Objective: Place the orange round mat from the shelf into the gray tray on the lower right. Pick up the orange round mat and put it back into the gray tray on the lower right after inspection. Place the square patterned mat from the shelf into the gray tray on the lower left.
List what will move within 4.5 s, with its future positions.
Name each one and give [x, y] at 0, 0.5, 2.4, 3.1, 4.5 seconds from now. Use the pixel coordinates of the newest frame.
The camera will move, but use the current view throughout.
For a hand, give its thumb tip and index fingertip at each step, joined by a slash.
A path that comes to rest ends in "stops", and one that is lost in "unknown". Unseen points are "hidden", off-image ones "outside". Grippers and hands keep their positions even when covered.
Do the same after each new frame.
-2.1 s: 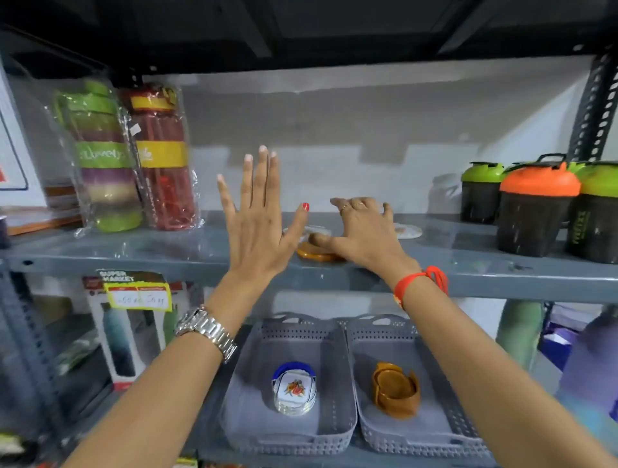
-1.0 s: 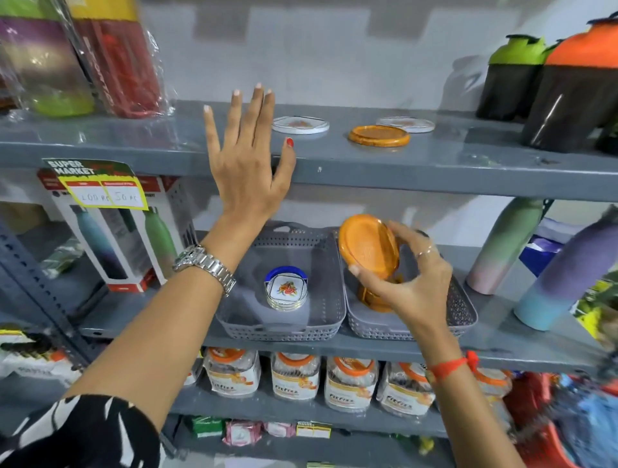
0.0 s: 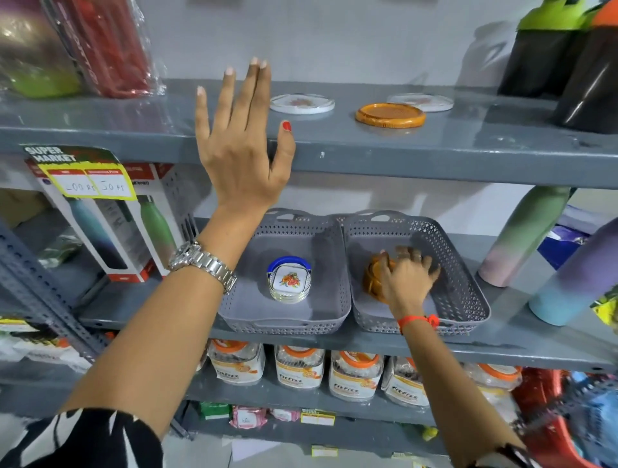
orange round mat: [390, 116] [380, 113] [412, 161] [387, 270] [389, 272]
right hand: [384, 252]/[396, 260] [380, 101]/[411, 74] [375, 203]/[472, 128] [376, 272]/[403, 265] [274, 110]/[312, 92]

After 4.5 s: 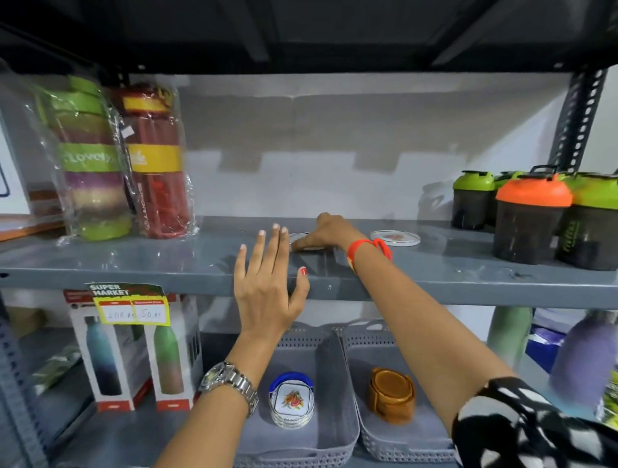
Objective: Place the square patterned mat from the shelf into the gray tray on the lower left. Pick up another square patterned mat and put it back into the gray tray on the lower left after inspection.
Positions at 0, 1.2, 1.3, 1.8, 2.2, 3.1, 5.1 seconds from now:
white floral patterned mat: [305, 241] [410, 217] [397, 253] [307, 412] [289, 399] [307, 388] [307, 388]
right hand: [288, 247]/[314, 232] [360, 264]/[453, 171] [355, 297]/[432, 206] [289, 429]/[324, 394] [274, 416]/[305, 392] [365, 256]/[364, 251] [322, 280]/[415, 183]

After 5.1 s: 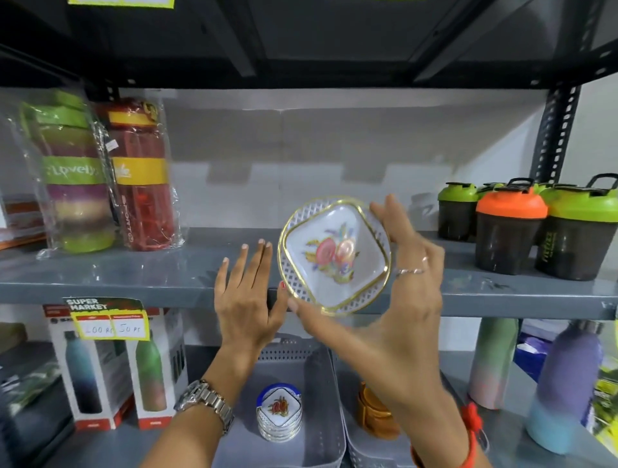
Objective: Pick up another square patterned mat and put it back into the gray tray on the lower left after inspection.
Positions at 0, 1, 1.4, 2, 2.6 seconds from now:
white floral patterned mat: [335, 256] [267, 405] stops
right hand: [291, 296]/[384, 198] [256, 424]/[293, 371] [267, 448]/[278, 371] [258, 432]/[282, 385] [353, 395]/[382, 370]

